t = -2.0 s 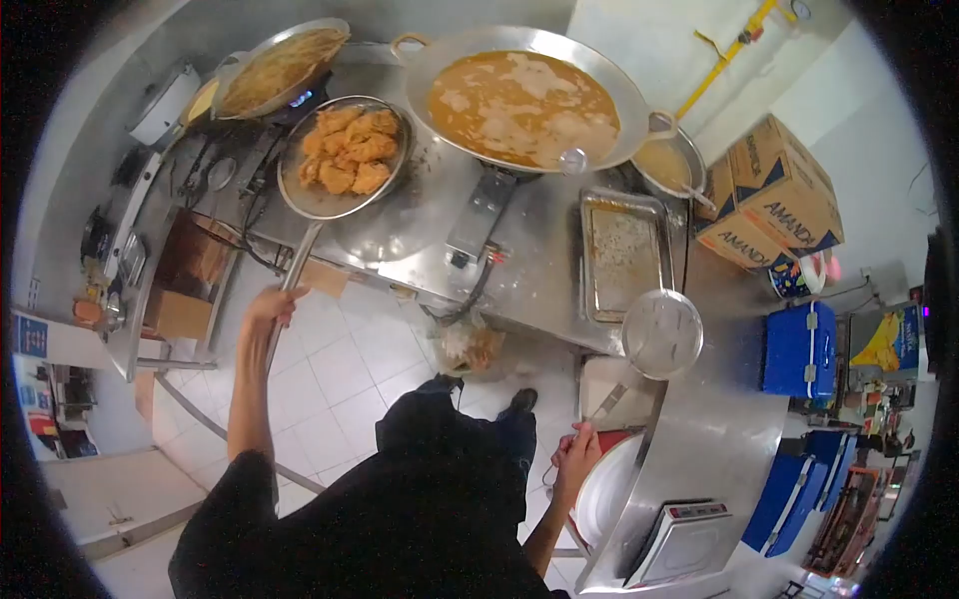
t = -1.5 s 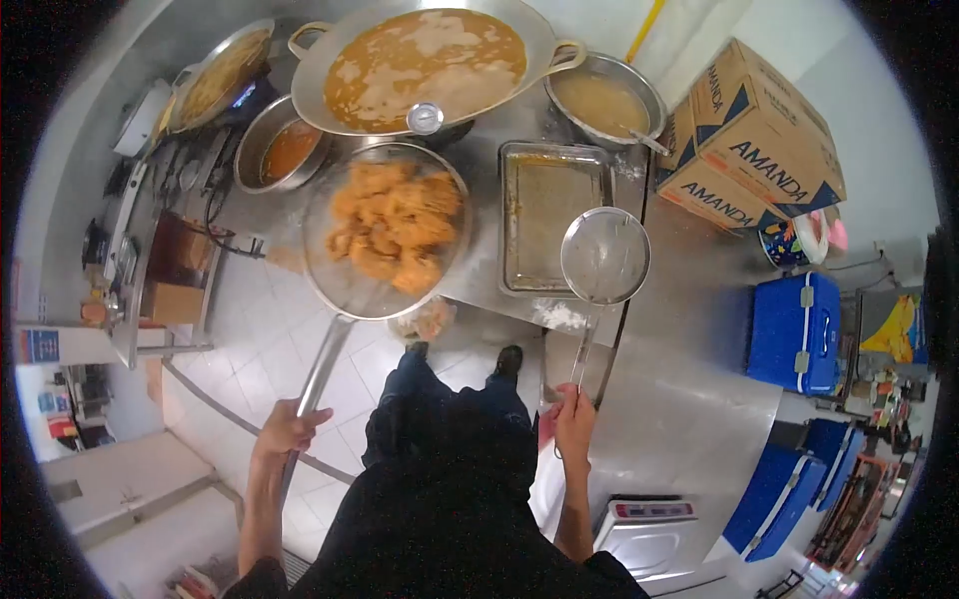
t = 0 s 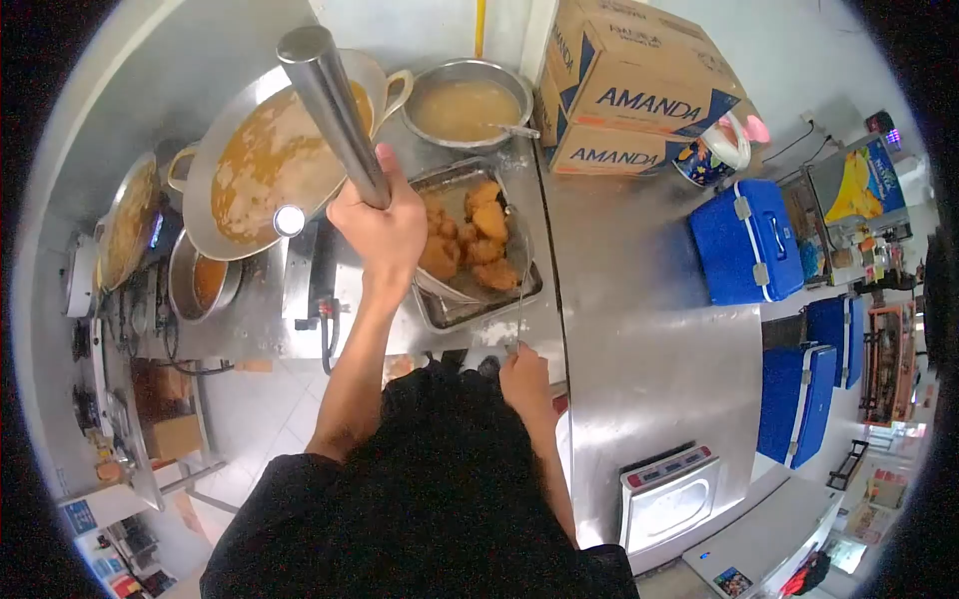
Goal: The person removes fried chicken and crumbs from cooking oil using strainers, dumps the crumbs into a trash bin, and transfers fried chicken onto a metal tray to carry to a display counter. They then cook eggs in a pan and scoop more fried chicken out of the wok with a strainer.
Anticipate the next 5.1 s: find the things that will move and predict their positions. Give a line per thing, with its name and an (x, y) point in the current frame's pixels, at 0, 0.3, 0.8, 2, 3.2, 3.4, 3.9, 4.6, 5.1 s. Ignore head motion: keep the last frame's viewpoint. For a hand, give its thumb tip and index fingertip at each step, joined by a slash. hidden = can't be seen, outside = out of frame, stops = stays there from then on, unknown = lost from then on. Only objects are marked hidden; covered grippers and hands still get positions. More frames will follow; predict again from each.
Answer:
large long-handled mesh strainer: (450, 247) (453, 262) (456, 272) (138, 371) (162, 288) (159, 290) (163, 292) (136, 288) (140, 286)
small fine-mesh skimmer: (517, 255) (521, 247) (535, 256) (160, 357) (254, 145) (220, 163) (160, 193) (284, 143) (195, 227)
batch of fried chicken pieces: (468, 240) (473, 240) (473, 240) (443, 247) stops
left hand: (389, 141)/(393, 186) (432, 103)/(424, 151) (469, 104)/(460, 110) (85, 419)/(100, 418) (180, 384)/(170, 376) (159, 394)/(179, 383) (166, 389)/(172, 389) (160, 412)/(159, 401) (163, 417)/(159, 406)
right hand: (511, 354)/(513, 352) (520, 353)/(525, 348) (537, 353)/(542, 349) (276, 436)/(271, 418) (284, 170)/(291, 168) (249, 187)/(257, 191) (189, 209)/(196, 207) (317, 181)/(331, 175) (207, 236)/(221, 232)

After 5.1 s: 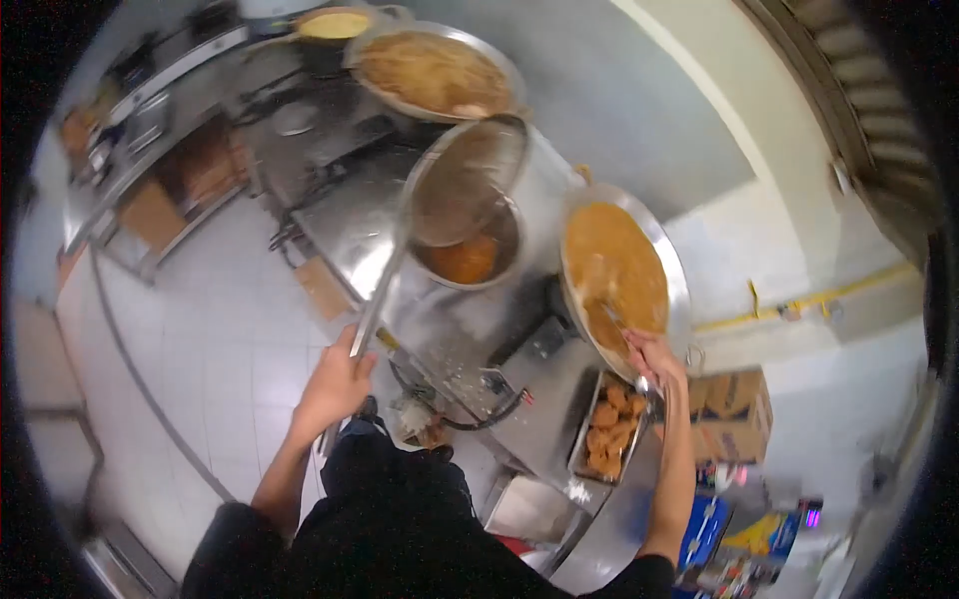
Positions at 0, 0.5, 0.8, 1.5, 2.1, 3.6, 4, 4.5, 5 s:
large long-handled mesh strainer: (465, 183) (486, 156) (500, 147) (449, 191) (441, 194) stops
small fine-mesh skimmer: (596, 280) (587, 244) (593, 215) (483, 233) (455, 216) stops
slotted spatula: hidden hidden (274, 86) (274, 86) (274, 86) (379, 91) (405, 69) (358, 93) (384, 77)
left hand: (370, 351)/(364, 322) (384, 331)/(375, 301) (389, 309)/(381, 280) (367, 294)/(367, 301) (208, 119)/(215, 122) (285, 46)/(274, 59) stops
right hand: (630, 332)/(622, 331) (628, 324)/(617, 314) (639, 325)/(627, 312) (442, 318)/(453, 308) (195, 139)/(200, 133) (325, 18)/(329, 21) outside/(366, 2) (317, 7)/(323, 10) (316, 12)/(326, 9)

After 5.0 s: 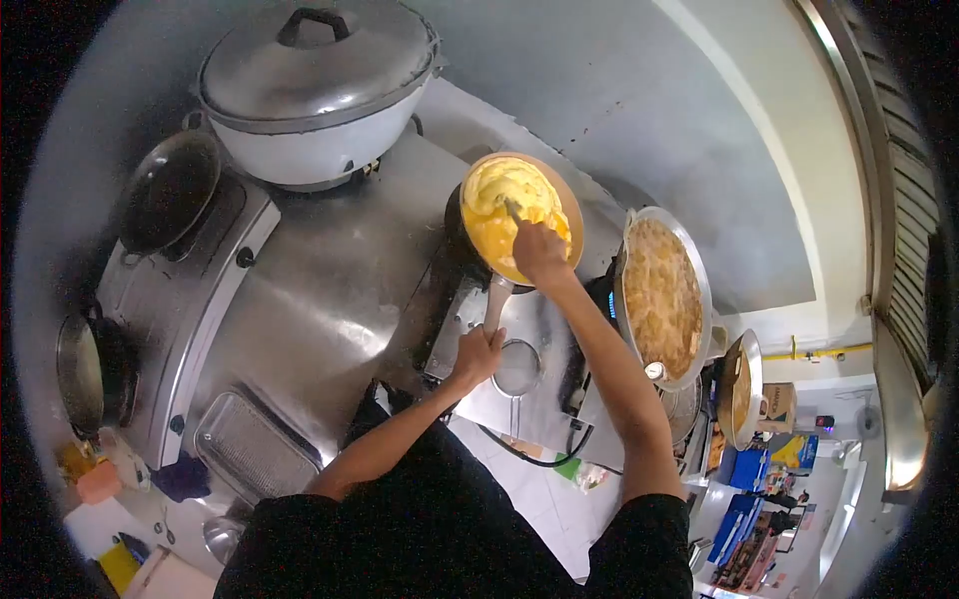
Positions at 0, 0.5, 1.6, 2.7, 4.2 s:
frying pan with eggs: (520, 217) (524, 221) (534, 234) (544, 248) hidden
slotted spatula: (517, 216) (578, 210) (525, 177) (492, 238) hidden
left hand: (504, 325)/(490, 335) (505, 327)/(490, 341) (504, 328)/(486, 337) (474, 413)/(469, 413) (692, 467)/(690, 463)
right hand: (523, 238)/(522, 215) (633, 228)/(636, 233) (591, 218)/(584, 205) (515, 312)/(558, 287) (698, 507)/(698, 505)

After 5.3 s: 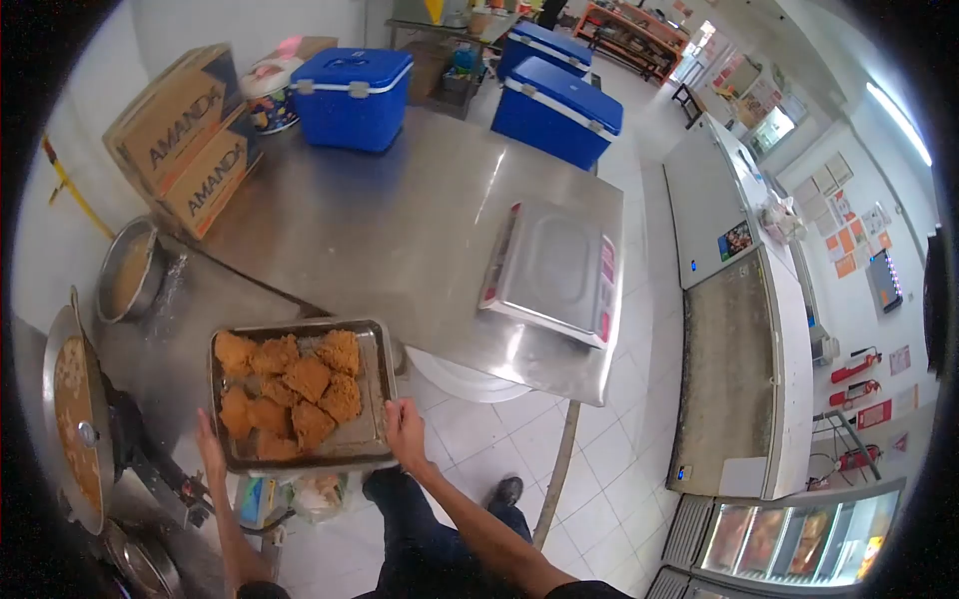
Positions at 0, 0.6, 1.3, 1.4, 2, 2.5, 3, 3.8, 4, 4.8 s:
batch of fried chicken pieces: (285, 391) (645, 395) (728, 227) (727, 205) (667, 106) (637, 65) (600, 32) (555, 5) (540, 2) outside
rectangular metal tray: (303, 395) (662, 396) (733, 228) (732, 207) (671, 107) (639, 66) (603, 33) (557, 6) (542, 3) outside
left hand: (203, 410)/(197, 407) (562, 421)/(534, 414) (698, 203)/(694, 214) (698, 184)/(694, 195) (648, 94)/(646, 104) (617, 53)/(616, 59) (587, 24)/(587, 28) (547, 3)/(547, 7) (539, 3)/(537, 6) (546, 15)/(545, 16)
right hand: (389, 398)/(394, 407) (741, 390)/(738, 396) (761, 266)/(762, 275) (761, 241)/(759, 248) (696, 125)/(696, 129) (665, 85)/(665, 90) (622, 44)/(623, 47) (569, 5)/(569, 7) (548, 1)/(549, 3) (546, 4)/(545, 6)

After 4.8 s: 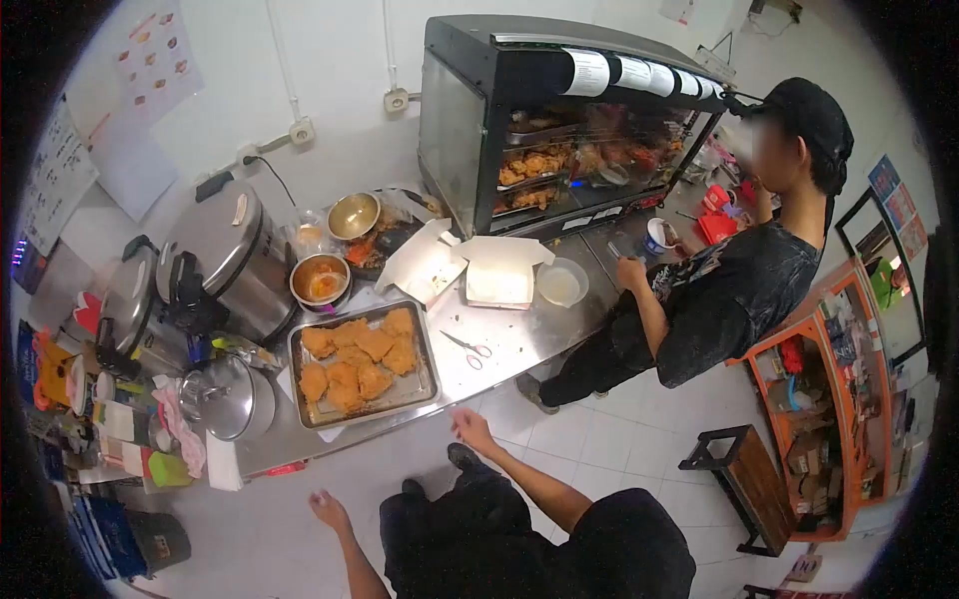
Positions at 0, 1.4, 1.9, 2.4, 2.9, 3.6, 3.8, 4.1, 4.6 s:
left hand: (320, 486)/(309, 489) outside outside unknown
right hand: (452, 410)/(450, 414) (283, 540)/(286, 534) (159, 582)/(162, 580) (162, 587)/(165, 587) unknown

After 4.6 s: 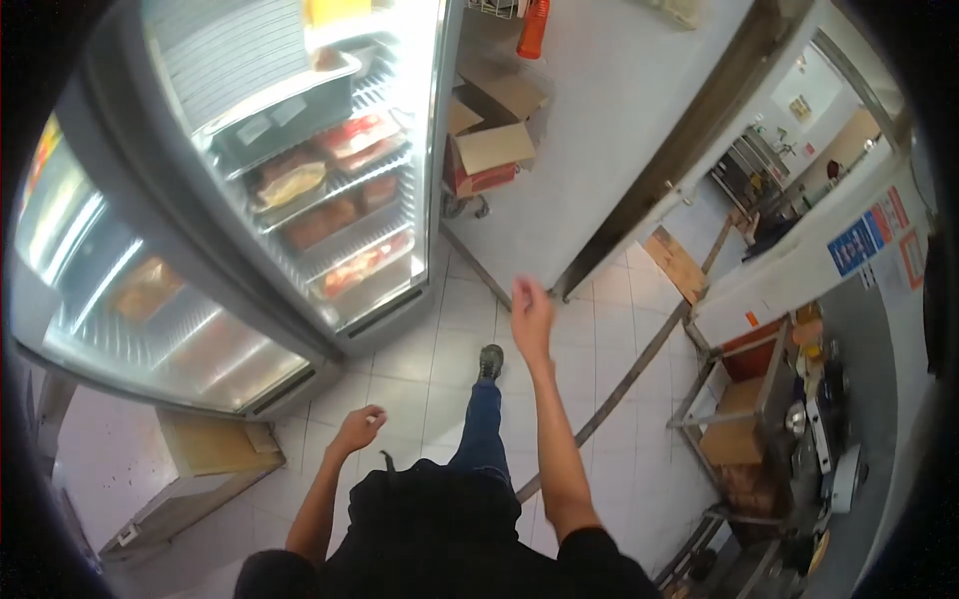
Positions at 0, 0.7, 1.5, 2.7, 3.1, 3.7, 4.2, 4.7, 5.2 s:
small white and red packet: hidden hidden hidden (745, 535) (774, 519) (791, 510) (798, 509) (804, 497) (813, 463)
left hand: (384, 415)/(382, 410) (463, 200)/(455, 201) (553, 373)/(543, 383) (749, 534)/(737, 539) (772, 535)/(759, 542) (786, 519)/(776, 523) (806, 509)/(802, 513) (811, 495)/(803, 498) (816, 469)/(811, 471)
right hand: (519, 287)/(520, 281) (424, 129)/(428, 128) (535, 69)/(526, 53) (749, 533)/(739, 538) (777, 528)/(770, 531) (795, 516)/(793, 521) (790, 510)/(792, 512) (803, 499)/(801, 498) (817, 464)/(814, 467)

